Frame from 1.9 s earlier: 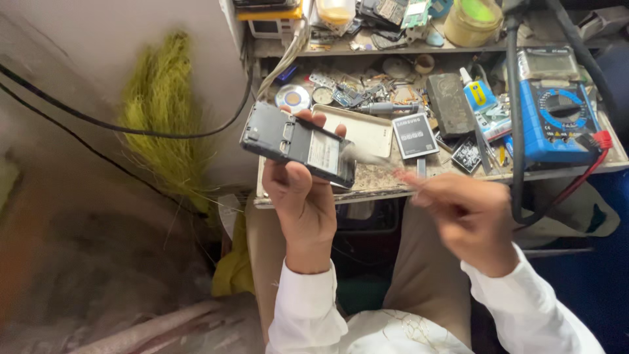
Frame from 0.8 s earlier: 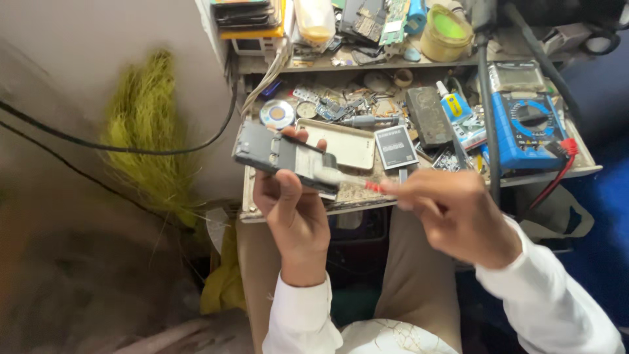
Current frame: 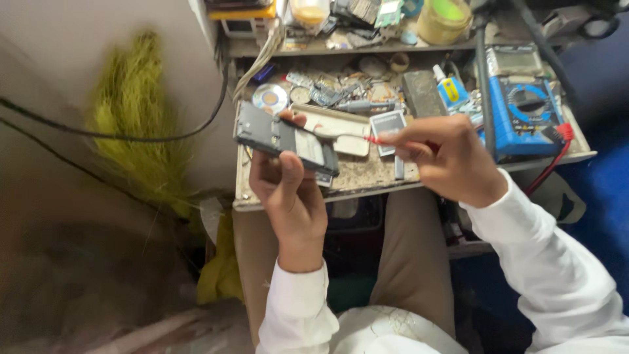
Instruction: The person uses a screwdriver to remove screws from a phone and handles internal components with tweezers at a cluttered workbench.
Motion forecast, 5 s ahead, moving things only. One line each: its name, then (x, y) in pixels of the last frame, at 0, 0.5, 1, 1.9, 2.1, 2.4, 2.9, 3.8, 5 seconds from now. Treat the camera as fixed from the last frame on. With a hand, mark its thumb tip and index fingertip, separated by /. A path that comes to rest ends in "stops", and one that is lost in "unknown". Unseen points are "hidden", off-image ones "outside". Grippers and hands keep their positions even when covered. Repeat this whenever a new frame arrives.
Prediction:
black smartphone without back cover: (286, 139) (283, 141) (282, 143) (273, 148) (275, 146) (274, 145) (273, 147) (268, 150) (278, 148)
red and white toothbrush: (374, 141) (376, 152) (386, 162) (364, 193) (366, 177) (366, 172) (351, 211) (448, 92) hidden
gray precision screwdriver: (364, 106) (364, 106) (364, 106) (364, 106) (364, 106) (364, 106) (364, 106) (364, 106) (431, 75)
left hand: (289, 159)/(280, 122) (285, 162)/(281, 124) (280, 162)/(266, 118) (256, 163)/(271, 126) (256, 165)/(271, 128) (252, 164)/(264, 125) (248, 163)/(266, 122) (247, 170)/(252, 123) (236, 151)/(275, 110)
right hand: (414, 147)/(381, 138) (409, 154)/(388, 149) (407, 182)/(396, 168) (373, 206)/(370, 193) (378, 204)/(375, 191) (378, 194)/(376, 181) (364, 223)/(359, 209) (450, 116)/(453, 105) (440, 88)/(445, 72)

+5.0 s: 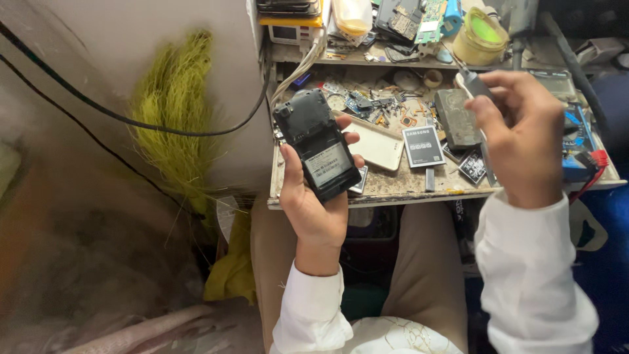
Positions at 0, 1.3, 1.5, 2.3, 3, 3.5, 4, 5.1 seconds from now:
black smartphone without back cover: (317, 146) (392, 173) (394, 174) (328, 156) (330, 160) (329, 160) (329, 160) (394, 176)
gray precision screwdriver: (476, 87) (488, 156) (487, 159) (470, 126) hidden hidden hidden (478, 187)
Samsung phone battery: (424, 147) (424, 147) (424, 147) (424, 147) (416, 145) hidden hidden (445, 146)
left hand: (279, 145)/(316, 109) (362, 153)/(395, 120) (369, 156)/(399, 123) (301, 151)/(306, 104) (305, 151)/(312, 105) (304, 153)/(310, 105) (302, 151)/(312, 104) (379, 164)/(398, 121)
right hand: (478, 101)/(484, 85) (461, 169)/(474, 164) (461, 170)/(472, 166) (442, 125)/(439, 126) (421, 139)/(423, 138) (399, 127)/(396, 125) (388, 148)/(401, 150) (448, 194)/(465, 180)

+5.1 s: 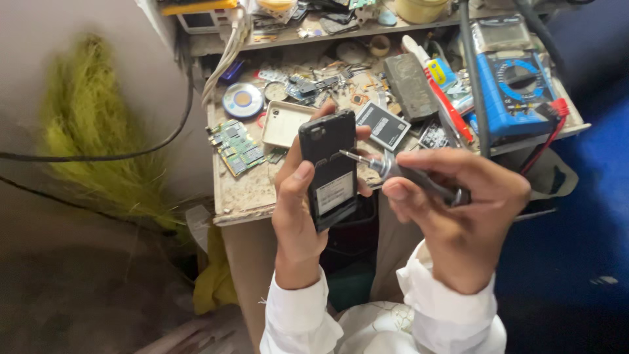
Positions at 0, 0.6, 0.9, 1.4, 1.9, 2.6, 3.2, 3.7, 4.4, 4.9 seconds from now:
black smartphone without back cover: (330, 169) (346, 164) (351, 163) (356, 160) (357, 164) (357, 164) (355, 167) (357, 166) (349, 165) (235, 172)
gray precision screwdriver: (408, 177) (405, 166) (408, 167) (410, 146) (423, 149) (425, 148) (428, 146) (426, 143) (448, 142) (386, 109)
left hand: (305, 162)/(329, 103) (338, 161)/(341, 102) (342, 164)/(345, 103) (346, 165)/(350, 106) (346, 162)/(353, 107) (347, 160)/(353, 104) (345, 161)/(351, 104) (347, 162)/(356, 105) (338, 160)/(343, 100) (205, 190)/(178, 114)
right hand: (390, 181)/(408, 161) (394, 165)/(402, 152) (401, 164)/(406, 149) (417, 139)/(412, 161) (403, 142)/(408, 130) (391, 163)/(416, 125) (395, 136)/(417, 102) (405, 139)/(416, 112) (416, 148)/(434, 125) (375, 122)/(363, 100)

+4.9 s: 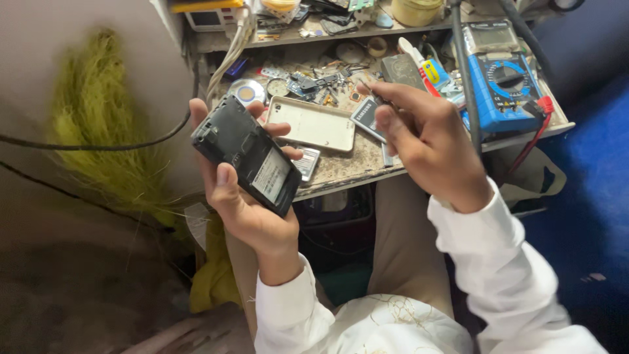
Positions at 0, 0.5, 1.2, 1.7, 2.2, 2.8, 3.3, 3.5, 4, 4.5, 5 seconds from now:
black smartphone without back cover: (248, 155) (242, 155) (267, 154) (309, 152) (311, 154) (323, 154) stops
gray precision screwdriver: (385, 103) (350, 122) (388, 110) (399, 111) (385, 109) (395, 102) (395, 102) (397, 99) (392, 100) (405, 102) (379, 98)
left hand: (223, 167)/(196, 103) (219, 157)/(198, 102) (228, 153)/(247, 96) (271, 150)/(318, 111) (277, 151)/(315, 106) (304, 152)/(336, 119) (306, 151)/(339, 120) (308, 153)/(339, 122) (308, 154)/(337, 121) (309, 155)/(340, 123) (304, 152)/(337, 124)
right hand: (375, 115)/(364, 96) (334, 126)/(338, 122) (372, 133)/(373, 75) (370, 114)/(385, 100) (358, 106)/(372, 95) (363, 102)/(373, 92) (368, 98)/(377, 91) (369, 103)/(374, 87) (365, 103)/(377, 90) (361, 91)/(377, 90) (366, 81)/(376, 88)

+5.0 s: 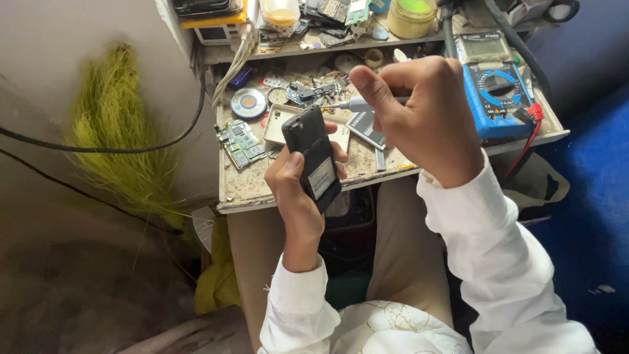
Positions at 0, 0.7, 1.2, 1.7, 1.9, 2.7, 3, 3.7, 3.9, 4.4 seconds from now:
gray precision screwdriver: (364, 103) (373, 105) (369, 107) (379, 105) (386, 103) (375, 106) (377, 104) (402, 104) (384, 104) (383, 105)
left hand: (293, 154)/(326, 129) (298, 156)/(331, 130) (300, 157)/(334, 132) (301, 155)/(333, 130) (302, 155)/(336, 131) (302, 154)/(336, 131) (304, 154)/(338, 131) (304, 152)/(338, 129) (306, 152)/(339, 130) (301, 151)/(335, 129)
right hand: (350, 88)/(361, 94) (342, 113)/(356, 94) (352, 107)/(363, 90) (358, 110)/(360, 89) (350, 118)/(358, 86) (365, 100)/(371, 95) (368, 100)/(374, 92) (360, 106)/(371, 88) (357, 117)/(365, 81) (364, 114)/(367, 89)

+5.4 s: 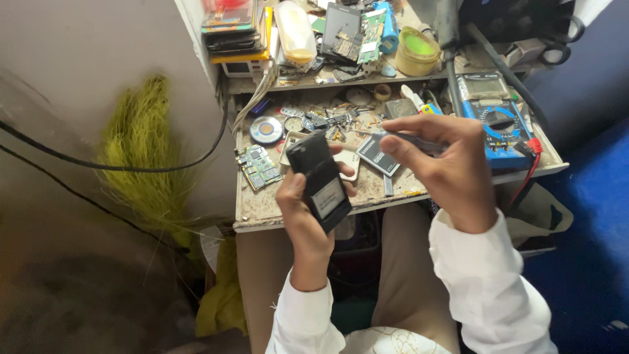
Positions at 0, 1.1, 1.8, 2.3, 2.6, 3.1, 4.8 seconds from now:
black smartphone without back cover: (319, 182) (268, 182) (298, 176) (309, 176) (312, 176) (315, 177) (290, 191)
gray precision screwdriver: (408, 142) hidden (413, 192) (373, 185) (375, 196) (376, 193) hidden
left hand: (294, 173)/(323, 143) (242, 181)/(262, 144) (262, 174)/(289, 131) (276, 170)/(303, 139) (281, 168)/(301, 139) (289, 171)/(304, 139) (265, 190)/(280, 192)
right hand: (384, 143)/(384, 126) (338, 154)/(342, 155) (395, 160)/(408, 150) (364, 197)/(371, 167) (358, 195)/(364, 181) (363, 200)/(374, 181) (328, 226)/(339, 203)

